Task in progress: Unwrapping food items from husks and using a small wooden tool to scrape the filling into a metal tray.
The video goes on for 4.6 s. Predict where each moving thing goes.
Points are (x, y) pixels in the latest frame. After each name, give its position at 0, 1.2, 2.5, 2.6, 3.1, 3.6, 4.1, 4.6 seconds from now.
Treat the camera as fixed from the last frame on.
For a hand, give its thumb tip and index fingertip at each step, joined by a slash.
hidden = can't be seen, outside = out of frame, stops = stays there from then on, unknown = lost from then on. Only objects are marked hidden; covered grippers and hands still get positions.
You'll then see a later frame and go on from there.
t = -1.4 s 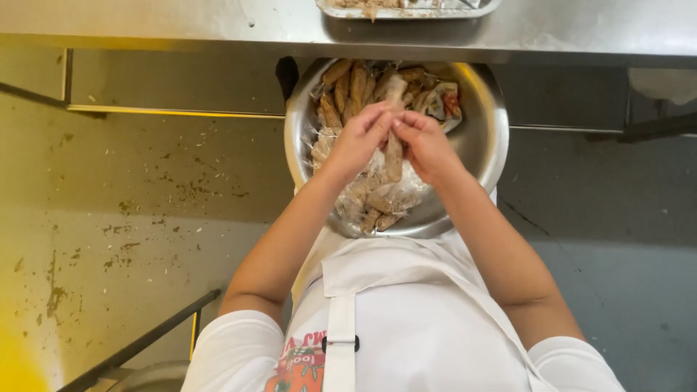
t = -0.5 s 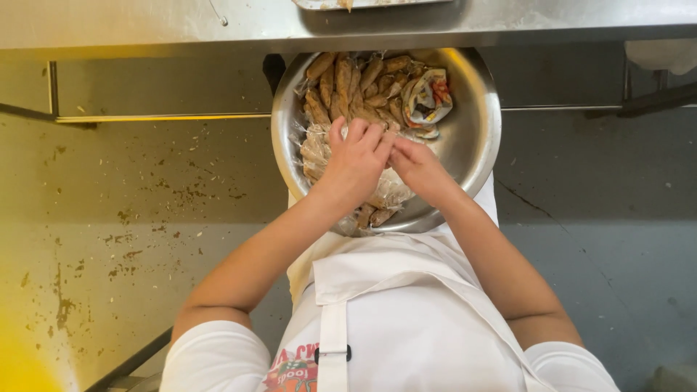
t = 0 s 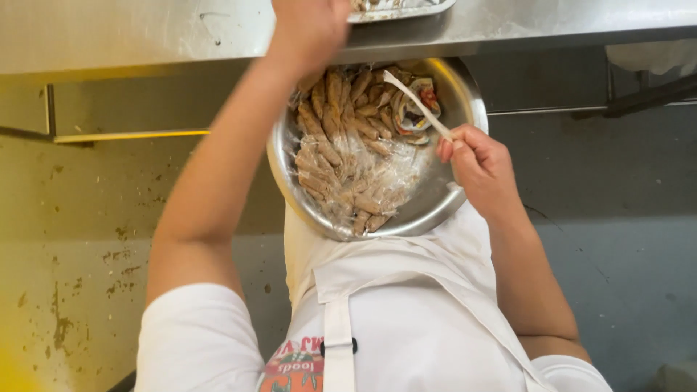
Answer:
patterned cloth rag: (418, 107) (418, 107) (418, 107) (418, 107) (418, 107) (418, 107) (431, 130) (436, 141)
plastic-wrapped sausage: (455, 150) (383, 166) (406, 159) (409, 159) (408, 153) (424, 179) (460, 172) (450, 168)
left hand: outside/(331, 20) (377, 159)/(380, 160) (402, 164)/(406, 150) (401, 156)/(410, 152) (400, 152)/(400, 161) (403, 44)/outside (432, 153)/(425, 138) (442, 126)/(441, 116)
right hand: (458, 145)/(446, 163) (382, 160)/(380, 156) (413, 153)/(414, 145) (418, 152)/(420, 141) (420, 153)/(411, 142) (429, 153)/(423, 161) (474, 151)/(463, 152) (440, 161)/(432, 159)

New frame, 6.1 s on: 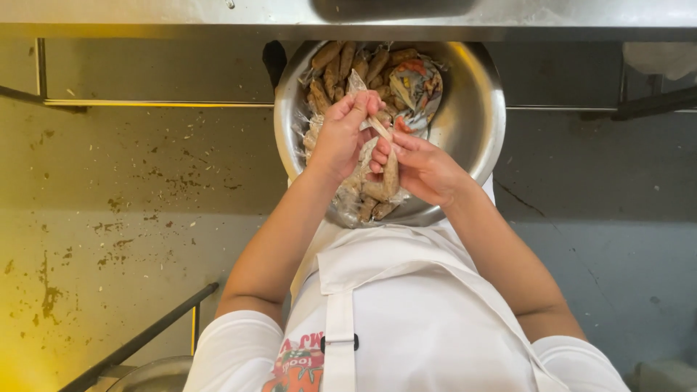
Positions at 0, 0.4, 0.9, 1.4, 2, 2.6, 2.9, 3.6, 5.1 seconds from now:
patterned cloth rag: (415, 91) (415, 91) (415, 91) (415, 91) (415, 91) (415, 91) (415, 91) (415, 91) (456, 158)
plastic-wrapped sausage: (390, 170) (403, 167) (394, 137) (399, 135) (492, 157) (440, 156) (393, 124) (400, 161) (467, 172)
left hand: (362, 91)/(373, 115) (390, 139)/(413, 120) (402, 117)/(415, 131) (391, 144)/(393, 140) outside (350, 79)/(358, 36) (400, 138)/(407, 151) (398, 160)/(396, 157) (459, 133)/(471, 140)
right hand: (391, 147)/(384, 152) (397, 138)/(388, 152) (397, 144)/(379, 144) (399, 143)/(399, 148) (495, 143)/(481, 154) (431, 151)/(431, 160) (416, 111)/(411, 114) (400, 154)/(398, 144) (462, 164)/(453, 166)

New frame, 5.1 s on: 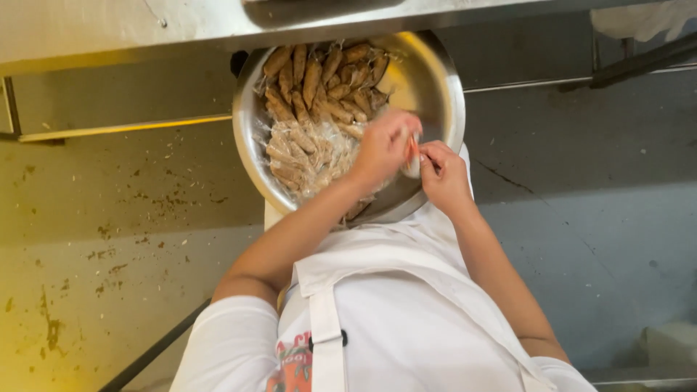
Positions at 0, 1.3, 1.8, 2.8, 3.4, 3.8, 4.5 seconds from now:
patterned cloth rag: (409, 150) (358, 88) stops
plastic-wrapped sausage: hidden hidden (356, 154) (372, 156) (419, 140) (401, 136) (358, 150)
left hand: (410, 124)/(423, 130) (349, 121)/(344, 121) (339, 102)/(350, 114) (363, 155)/(377, 132) (369, 94)/(364, 90) (318, 89)/(317, 40) (356, 140)/(361, 135)
right hand: (421, 155)/(413, 157) (371, 143)/(376, 117) (354, 137)/(346, 134) (367, 144)/(363, 156) (423, 133)/(409, 141) (393, 131)/(394, 137) (355, 150)/(356, 142)

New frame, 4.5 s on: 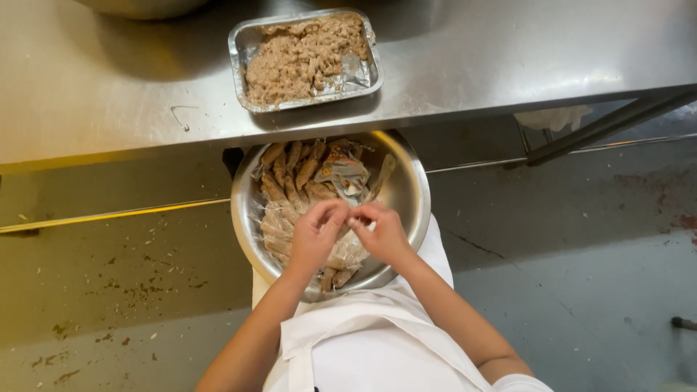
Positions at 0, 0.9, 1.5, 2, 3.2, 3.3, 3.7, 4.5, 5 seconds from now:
patterned cloth rag: (344, 172) (344, 172) (359, 178) (331, 213) (307, 196) stops
plastic-wrapped sausage: (348, 221) (355, 244) (381, 229) (344, 237) hidden hidden hidden hidden hidden
plastic-wrapped sausage: (377, 185) (377, 185) (377, 185) (377, 185) (334, 220) (330, 235) (331, 226) (337, 214) (330, 199)
metal safety pin: (181, 117) (181, 117) (181, 117) (181, 117) (181, 117) (181, 117) (181, 117) (185, 134) (333, 191)
left hand: (347, 212)/(350, 209) (351, 240)/(353, 233) (362, 172)/(364, 158) (330, 217)/(331, 210) (342, 195)/(346, 187) (334, 183)/(346, 183) (309, 175)/(320, 190) (198, 142)/(190, 128) (338, 189)/(346, 185)
right hand: (345, 222)/(346, 215) (357, 234)/(357, 227) (378, 211)/(373, 215) (340, 224)/(338, 227) (345, 193)/(342, 197) (338, 202)/(335, 207) (336, 225)/(331, 230) (361, 207)/(352, 207) (354, 187)/(352, 183)

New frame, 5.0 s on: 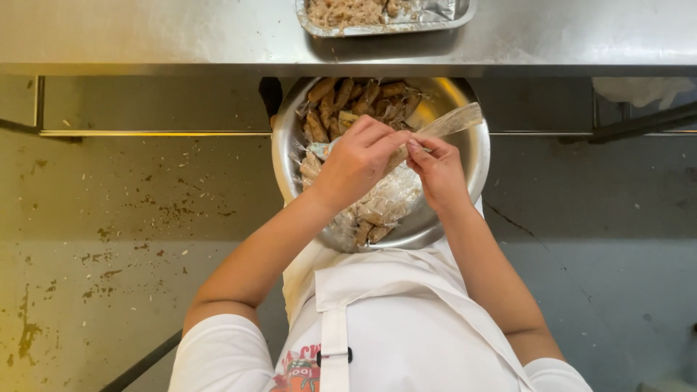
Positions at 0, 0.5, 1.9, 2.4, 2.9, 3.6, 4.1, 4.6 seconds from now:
patterned cloth rag: (327, 144) (327, 144) (327, 144) (327, 144) (327, 144) (400, 157) (381, 147) (381, 147)
plastic-wrapped sausage: (399, 156) (410, 170) (390, 195) (385, 197) (395, 184) (405, 177) (430, 147) (378, 201)
metal safety pin: (394, 144) (252, 5) hidden hidden hidden hidden hidden hidden
left hand: (403, 143)/(412, 139) (270, 25)/(257, 1) (385, 188)/(382, 184) (382, 189)/(383, 186) (382, 177)/(386, 176) (405, 169)/(404, 159) (372, 127)/(381, 88) unknown
right hand: (408, 141)/(407, 135) (413, 152)/(406, 159) (394, 187)/(396, 176) (388, 193)/(389, 186) (401, 178)/(397, 168) (402, 164)/(396, 166) (434, 135)/(425, 134) (382, 190)/(379, 189)

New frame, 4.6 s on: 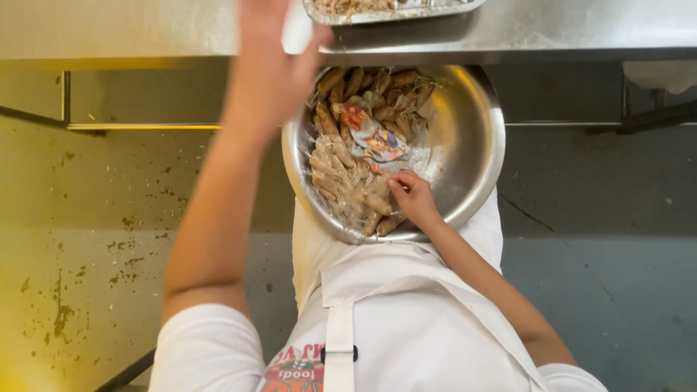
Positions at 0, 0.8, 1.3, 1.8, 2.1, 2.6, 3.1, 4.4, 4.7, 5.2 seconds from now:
patterned cloth rag: (370, 135) (370, 135) (370, 135) (370, 135) (370, 135) (370, 135) (370, 135) (401, 147) (397, 156) (397, 156)
plastic-wrapped sausage: hidden (394, 192) (396, 176) (462, 167) (402, 164) (400, 166) (394, 190) (407, 168) (425, 120) (371, 172)
right hand: (391, 179)/(389, 178) (398, 173)/(387, 179) (402, 172)/(403, 182) (461, 161)/(448, 170) (400, 154)/(403, 159) (397, 165)/(399, 161) (397, 174)/(399, 164) (406, 156)/(402, 158) (433, 116)/(422, 110) (370, 165)/(372, 164)

